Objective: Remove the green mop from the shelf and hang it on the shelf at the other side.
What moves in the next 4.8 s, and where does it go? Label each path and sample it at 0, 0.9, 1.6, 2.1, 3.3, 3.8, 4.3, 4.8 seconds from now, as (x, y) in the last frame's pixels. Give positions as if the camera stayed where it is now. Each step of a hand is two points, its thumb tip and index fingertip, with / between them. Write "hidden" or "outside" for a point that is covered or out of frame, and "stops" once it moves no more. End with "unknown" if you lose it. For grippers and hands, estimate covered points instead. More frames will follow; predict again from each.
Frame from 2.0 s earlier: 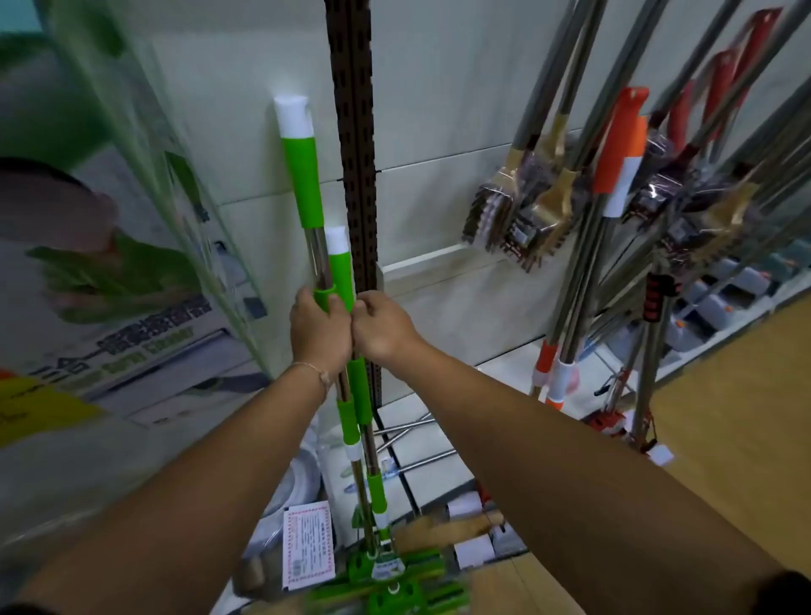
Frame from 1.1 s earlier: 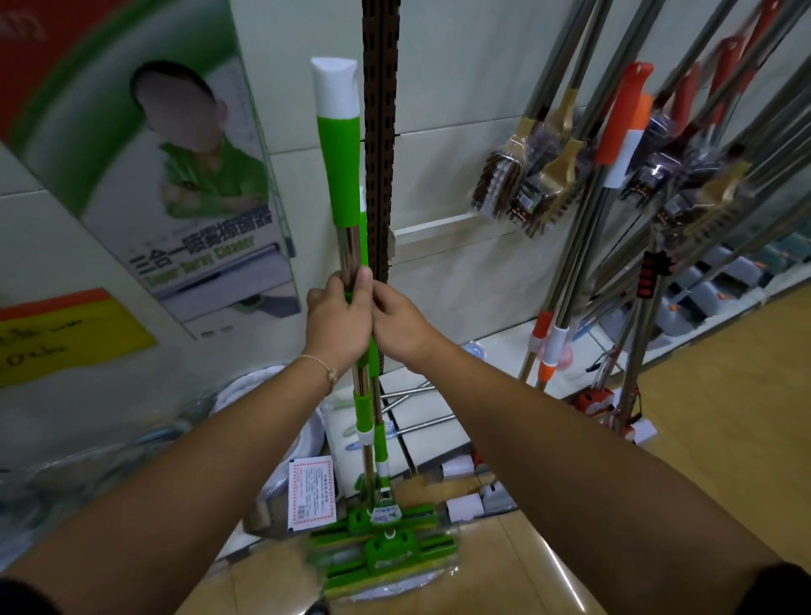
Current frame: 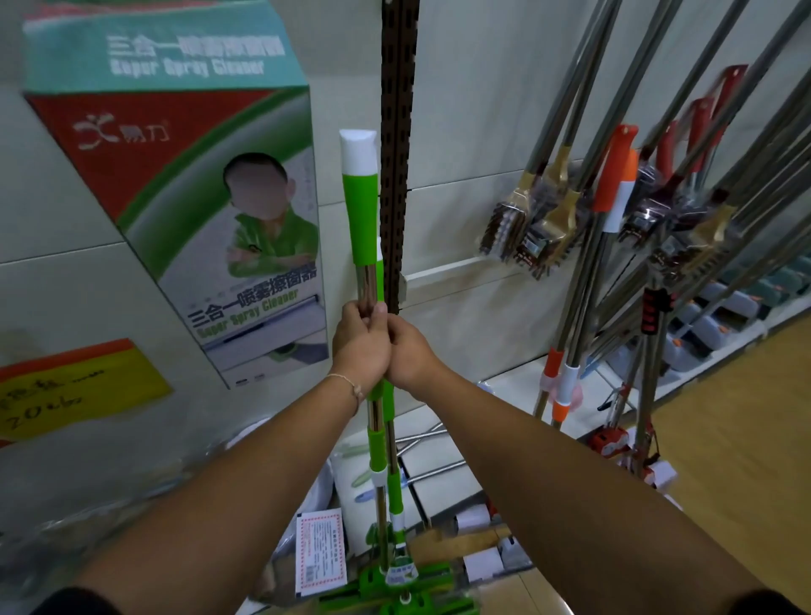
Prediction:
shorter green mop: (388, 406) (388, 406) (389, 401) (403, 442) (601, 526) outside outside outside
taller green mop: (374, 393) (372, 353) (372, 365) (399, 372) (399, 372) (399, 372) hidden hidden
left hand: (377, 299)/(374, 308) (369, 284)/(358, 285) (362, 328)/(362, 320) (401, 342)/(416, 348) (767, 324)/(730, 370) unknown
right hand: (370, 335)/(363, 327) (361, 290)/(372, 296) (376, 300)/(369, 327) (399, 355)/(394, 379) (690, 351)/(647, 399) unknown

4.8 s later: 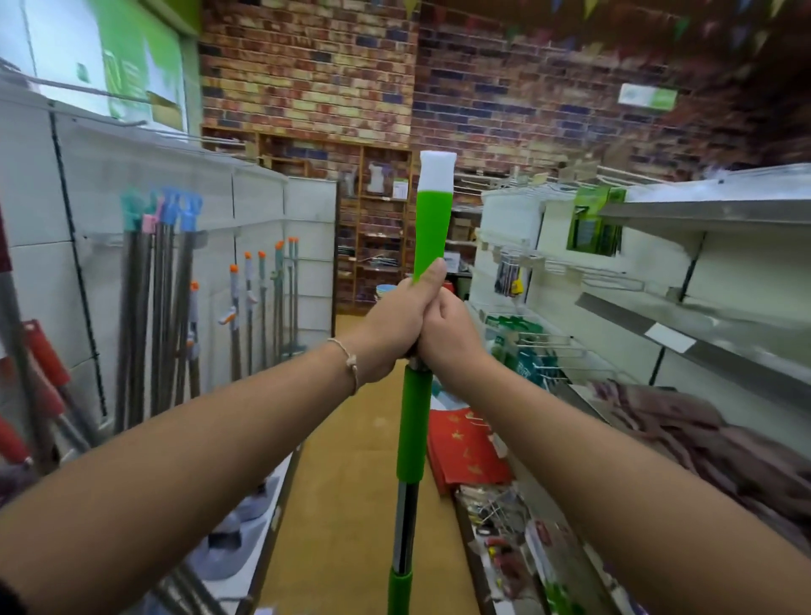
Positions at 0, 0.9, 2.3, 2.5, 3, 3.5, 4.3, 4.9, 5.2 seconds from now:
shorter green mop: (413, 427) (442, 343) (408, 282) (402, 277) (399, 273) (412, 264) (444, 260) (461, 255) (467, 253)
left hand: (443, 258)/(455, 293) (460, 248)/(465, 276) (419, 228)/(424, 240) (413, 228)/(415, 237) (408, 233)/(411, 241) (418, 223)/(422, 235) (446, 216)/(449, 226) (463, 210)/(466, 218) (467, 207)/(470, 214)
right hand: (416, 280)/(397, 308) (445, 262)/(435, 279) (412, 236)/(405, 242) (405, 235)/(398, 240) (403, 238)/(396, 241) (417, 229)/(411, 234) (448, 221)/(443, 228) (464, 214)/(460, 220) (469, 210)/(464, 216)

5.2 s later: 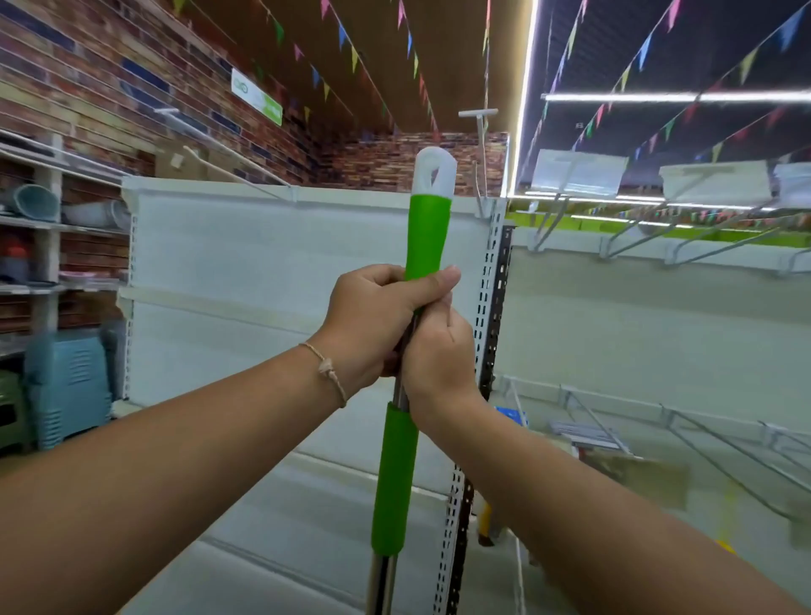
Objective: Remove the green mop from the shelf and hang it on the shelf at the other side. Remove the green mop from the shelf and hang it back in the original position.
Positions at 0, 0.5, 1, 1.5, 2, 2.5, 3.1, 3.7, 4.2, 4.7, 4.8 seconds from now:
shorter green mop: (394, 479) (417, 437) (439, 415) (450, 408) (455, 393) (467, 388) (462, 386) (435, 387) (437, 405) hidden hidden
left hand: (458, 270)/(431, 301) (494, 244)/(466, 269) (496, 237)/(481, 266) (492, 251)/(484, 275) (490, 260)/(484, 283) (495, 266)/(489, 284) (489, 268)/(484, 282) (478, 252)/(465, 270) (609, 279)/(588, 298) outside outside
right hand: (438, 284)/(384, 307) (472, 256)/(422, 284) (482, 254)/(439, 280) (471, 273)/(446, 287) (478, 269)/(447, 304) (483, 272)/(455, 301) (484, 281)/(471, 300) (480, 259)/(471, 292) (618, 281)/(597, 317) outside outside

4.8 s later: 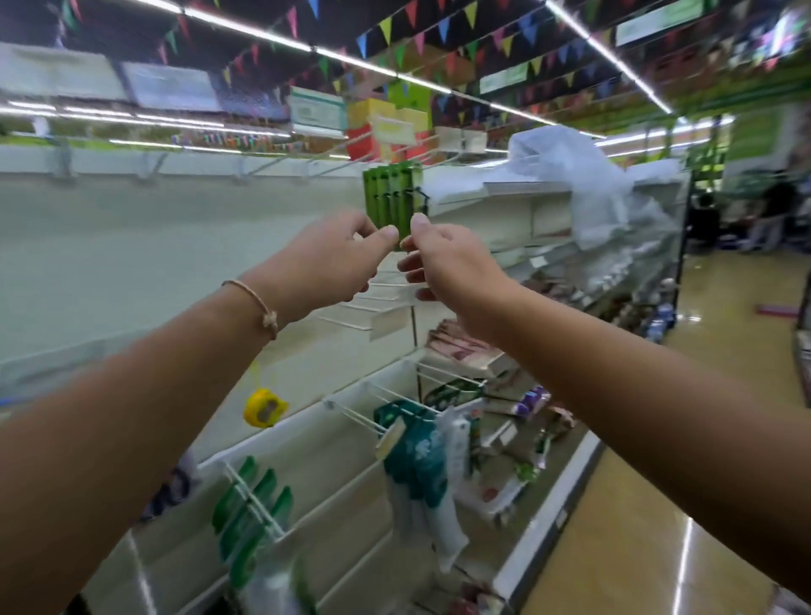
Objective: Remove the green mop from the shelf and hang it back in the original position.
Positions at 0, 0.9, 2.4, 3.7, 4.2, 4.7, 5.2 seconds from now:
left hand: (395, 223)/(383, 252) (725, 253)/(706, 277) (729, 234)/(724, 246) (779, 208)/(775, 218) outside outside outside
right hand: (417, 214)/(403, 255) (746, 249)/(728, 288) (739, 235)/(731, 249) (785, 210)/(782, 222) outside outside outside

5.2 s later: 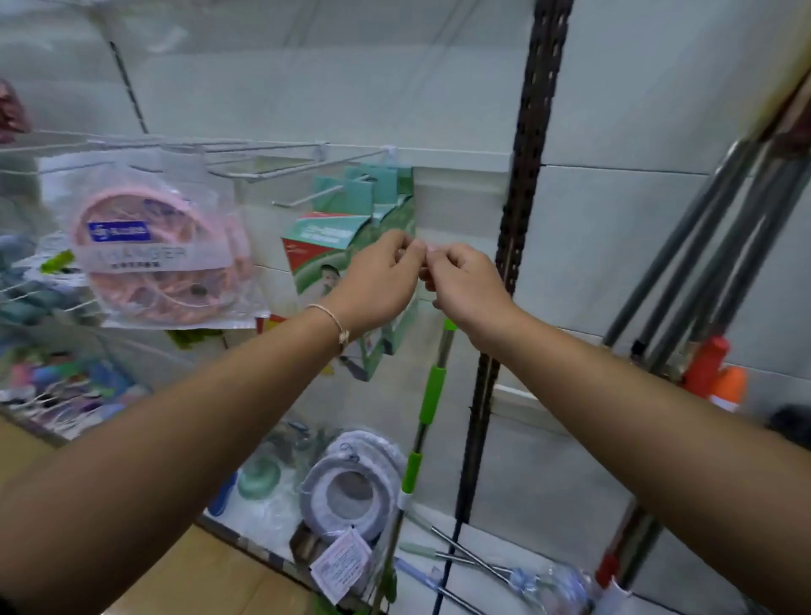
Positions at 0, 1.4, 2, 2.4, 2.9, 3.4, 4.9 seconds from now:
taller green mop: (423, 427) (422, 422) (408, 442) (398, 456) (381, 473) (357, 495) hidden
left hand: (422, 237)/(419, 260) (442, 351)/(441, 350) (432, 361)/(437, 379) (418, 378)/(425, 388) (400, 394)/(408, 410) (381, 407)/(387, 424) unknown
right hand: (425, 241)/(416, 267) (430, 361)/(443, 365) (423, 377)/(417, 387) (409, 389)/(409, 389) (391, 406)/(395, 404) (369, 419)/(373, 414) unknown

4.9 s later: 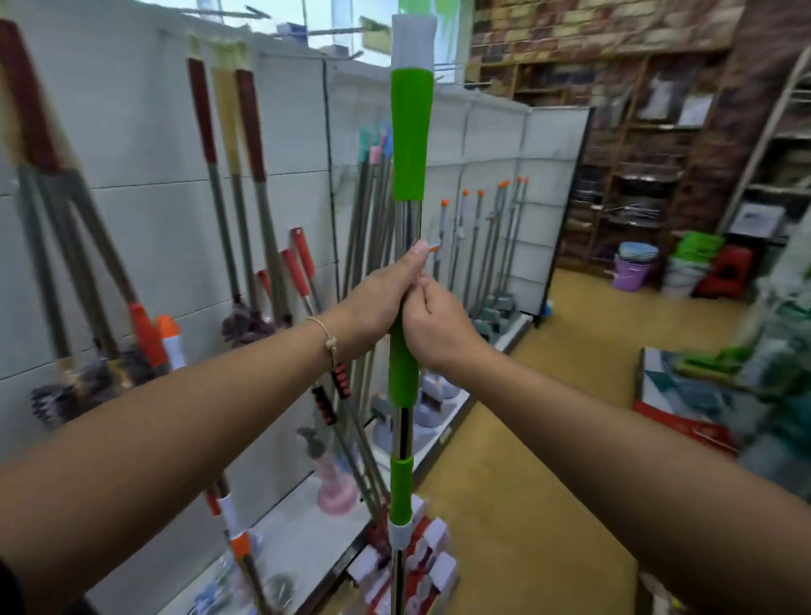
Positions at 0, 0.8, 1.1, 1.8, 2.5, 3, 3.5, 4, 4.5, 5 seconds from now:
taller green mop: (403, 408) (610, 322) (620, 294) (628, 247) (630, 222) (620, 213) (644, 205) (687, 201) (719, 194) (737, 191)
left hand: (435, 236)/(443, 275) (653, 208)/(655, 239) (658, 204)/(662, 230) (667, 177)/(670, 199) (653, 166)/(655, 183) (646, 162)/(647, 181) (678, 158)/(676, 173) (725, 148)/(730, 162) (757, 141)/(762, 159) (785, 136)/(791, 153)
right hand: (401, 275)/(388, 273) (626, 228)/(603, 239) (638, 219)/(619, 235) (649, 192)/(636, 197) (642, 179)/(631, 185) (637, 173)/(628, 180) (669, 165)/(664, 172) (717, 159)/(709, 171) (757, 156)/(745, 168) (783, 150)/(774, 163)

